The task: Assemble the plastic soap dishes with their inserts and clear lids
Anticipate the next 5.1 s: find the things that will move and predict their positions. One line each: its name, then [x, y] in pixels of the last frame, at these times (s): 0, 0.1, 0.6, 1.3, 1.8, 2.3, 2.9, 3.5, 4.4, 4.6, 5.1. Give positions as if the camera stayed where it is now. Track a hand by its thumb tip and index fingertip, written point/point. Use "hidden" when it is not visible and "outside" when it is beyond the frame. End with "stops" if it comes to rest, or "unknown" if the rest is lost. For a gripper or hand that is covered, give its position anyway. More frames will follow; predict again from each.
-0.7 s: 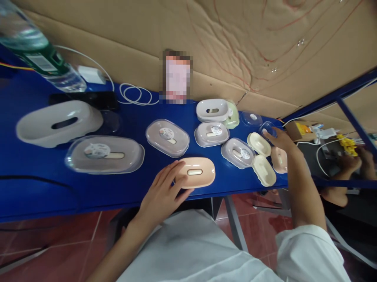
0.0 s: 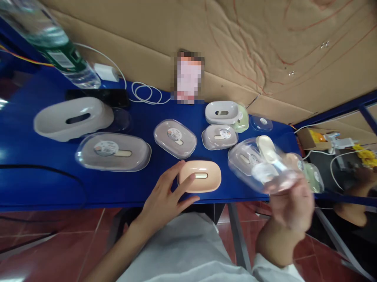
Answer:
peach soap dish: [200, 176] [199, 176] [199, 178] [197, 175] [199, 173] [200, 172] [169, 176] [163, 174] [132, 178] stops
clear lid with sticker: [264, 168] [226, 179] [200, 174] [198, 174] [200, 172] [200, 171] [169, 175] [164, 173] [132, 176] stops
gray soap dish with lid: [114, 152] [114, 152] [114, 152] [114, 152] [114, 152] [114, 153] [25, 173] outside stops
gray soap dish: [74, 118] [74, 118] [74, 118] [74, 118] [74, 118] [74, 118] [74, 118] [74, 118] [106, 117] [109, 118] [118, 106]
left hand: [195, 194]/[195, 173] [194, 193]/[191, 173] [194, 193]/[193, 177] [192, 190]/[187, 179] [193, 188]/[191, 175] [154, 175]/[150, 162] [71, 181]/[41, 169] [156, 193]/[155, 181] [137, 139]/[132, 103] [135, 139]/[130, 99] [135, 122]/[135, 98]
right hand: [294, 181]/[286, 176] [255, 181]/[245, 175] [208, 193]/[210, 165] [198, 192]/[196, 173] [201, 188]/[207, 167] [202, 188]/[205, 168] [175, 196]/[172, 175] [175, 193]/[169, 173] [179, 155]/[173, 134] [179, 155]/[173, 134] [179, 151]/[178, 130]

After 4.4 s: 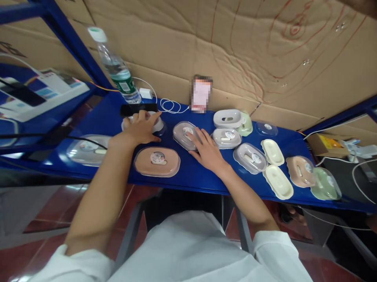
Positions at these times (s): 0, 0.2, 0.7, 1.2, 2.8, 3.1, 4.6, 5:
gray soap dish: [141, 122] [143, 124] [150, 115] [144, 101] hidden [75, 145] [190, 184] [202, 160]
clear lid with sticker: [160, 129] [160, 129] [160, 129] [160, 129] [149, 108] [171, 104] [208, 147] [235, 174]
gray soap dish with lid: [186, 136] [186, 137] [187, 133] [167, 127] [148, 125] stops
left hand: [160, 138]/[159, 113] [159, 138]/[159, 110] [161, 124]/[163, 108] [150, 110]/[154, 89] unknown
right hand: [191, 151]/[187, 133] [191, 151]/[187, 134] [191, 148]/[191, 131] [177, 141]/[173, 123] [161, 124]/[160, 124] [176, 119]/[172, 118] [223, 166]/[222, 164] [247, 190]/[252, 179]

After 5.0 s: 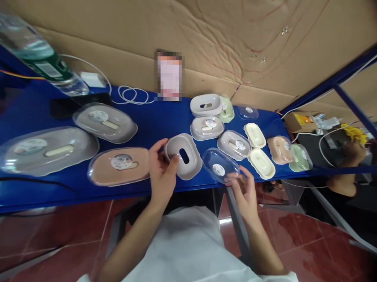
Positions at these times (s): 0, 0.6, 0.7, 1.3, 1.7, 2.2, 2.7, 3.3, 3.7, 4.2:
gray soap dish: [183, 156] [183, 165] [183, 167] [183, 166] [182, 165] [182, 163] [188, 169] [192, 171] [184, 171] [187, 175]
clear lid with sticker: [220, 166] [217, 157] [217, 157] [217, 157] [217, 157] [217, 157] [217, 157] [217, 157] [217, 157] [220, 160]
gray soap dish: [206, 105] [206, 105] [206, 105] [212, 99] [258, 117] [265, 127] stops
cream soap dish insert: [254, 135] [254, 135] [254, 135] [254, 135] [254, 135] [253, 130] [212, 170] [213, 167] [187, 169] [189, 172]
left hand: [178, 155]/[165, 141] [187, 176]/[200, 169] [186, 178]/[197, 171] [184, 180]/[194, 173] [186, 179]/[194, 172] [184, 180]/[191, 169] [193, 184]/[199, 177] [189, 185]/[202, 175] [178, 187]/[195, 176] [181, 189]/[184, 168]
right hand: [234, 180]/[238, 167] [245, 157]/[239, 149] [243, 142]/[236, 135] [226, 111]/[221, 105] [264, 126]/[264, 122] [256, 139]/[256, 139] [212, 187]/[206, 188] [211, 183]/[214, 167] [205, 183]/[200, 171] [219, 175]/[223, 156]

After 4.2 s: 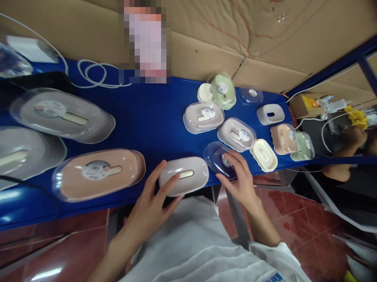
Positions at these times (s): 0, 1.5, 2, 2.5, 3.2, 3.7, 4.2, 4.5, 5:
gray soap dish: [184, 175] [188, 174] [179, 152] [120, 101] stops
clear lid with sticker: [221, 160] [188, 173] [179, 150] [119, 98] stops
gray soap dish with lid: [236, 134] [236, 134] [236, 134] [236, 134] [198, 156] [189, 159] [225, 141] stops
green soap dish: [223, 91] [223, 91] [223, 91] [223, 91] [223, 91] [223, 90] [247, 101] [245, 98] [245, 98]
clear lid with sticker: [222, 88] [222, 88] [222, 88] [222, 88] [222, 88] [224, 86] [258, 92] [268, 95] [255, 111]
cream soap dish insert: [205, 93] [205, 93] [205, 93] [205, 93] [205, 93] [205, 93] [205, 93] [205, 93] [214, 94]
left hand: [177, 191]/[179, 172] [184, 188]/[183, 161] [144, 202]/[143, 194] [147, 190]/[141, 176] [190, 180]/[199, 170] [184, 179]/[196, 170] [214, 164]/[228, 155] [177, 175]/[185, 165] [173, 175]/[180, 169]
right hand: [220, 174]/[225, 153] [197, 192]/[183, 185] [182, 169]/[174, 156] [204, 133]/[194, 122] [213, 174]/[205, 156] [224, 93]/[234, 83] [272, 89]/[274, 84] [277, 96]/[277, 89] [223, 107]/[220, 103]

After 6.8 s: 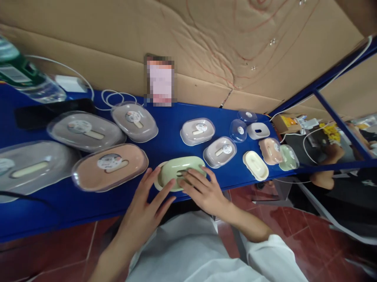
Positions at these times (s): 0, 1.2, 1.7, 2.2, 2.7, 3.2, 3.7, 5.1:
gray soap dish with lid: [220, 152] [220, 152] [220, 152] [220, 152] [220, 152] [220, 152] [220, 152] [230, 135]
green soap dish: [181, 172] [186, 175] [193, 178] [185, 170] [186, 172] [185, 174] [187, 173] [200, 130]
clear lid with sticker: [238, 130] [238, 130] [238, 130] [238, 130] [243, 125] [185, 171] [187, 170] [202, 128]
cream soap dish insert: [256, 165] [252, 163] [244, 167] [247, 163] stops
cream soap dish insert: [159, 179] [187, 173] [195, 176] [187, 169] [187, 170] hidden hidden hidden
left hand: [168, 196]/[175, 181] [175, 191]/[176, 180] [181, 194]/[183, 183] [179, 187]/[178, 179] [177, 188]/[171, 165] [179, 191]/[171, 161] [180, 187]/[176, 165] [192, 145]/[191, 124]
right hand: [185, 192]/[177, 185] [247, 171]/[256, 159] [246, 182]/[243, 171] [247, 147]/[245, 142] [244, 143]/[250, 127] [202, 188]/[195, 178] [201, 186]/[188, 177] [235, 157]/[233, 149]

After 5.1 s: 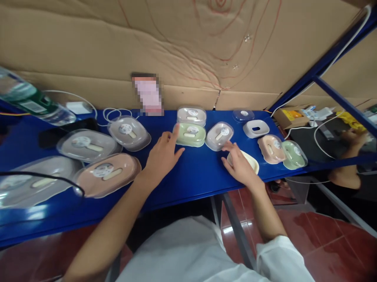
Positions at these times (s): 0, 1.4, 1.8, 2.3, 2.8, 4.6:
gray soap dish: [256, 128] [203, 162] [194, 155] [170, 178] [169, 177] [241, 143]
cream soap dish insert: [249, 162] [177, 185] [174, 179] [182, 179] [180, 180] hidden
clear lid with sticker: [243, 115] [243, 115] [243, 115] [243, 115] [240, 123] [241, 141]
left hand: [182, 150]/[179, 129] [162, 199]/[167, 180] [158, 194]/[157, 171] [162, 193]/[163, 176] [161, 192]/[163, 175] [119, 198]/[102, 181]
right hand: [227, 159]/[224, 150] [220, 172]/[212, 163] [195, 175]/[188, 164] [213, 154]/[203, 147] [234, 136]/[237, 126] [238, 150]/[241, 138]

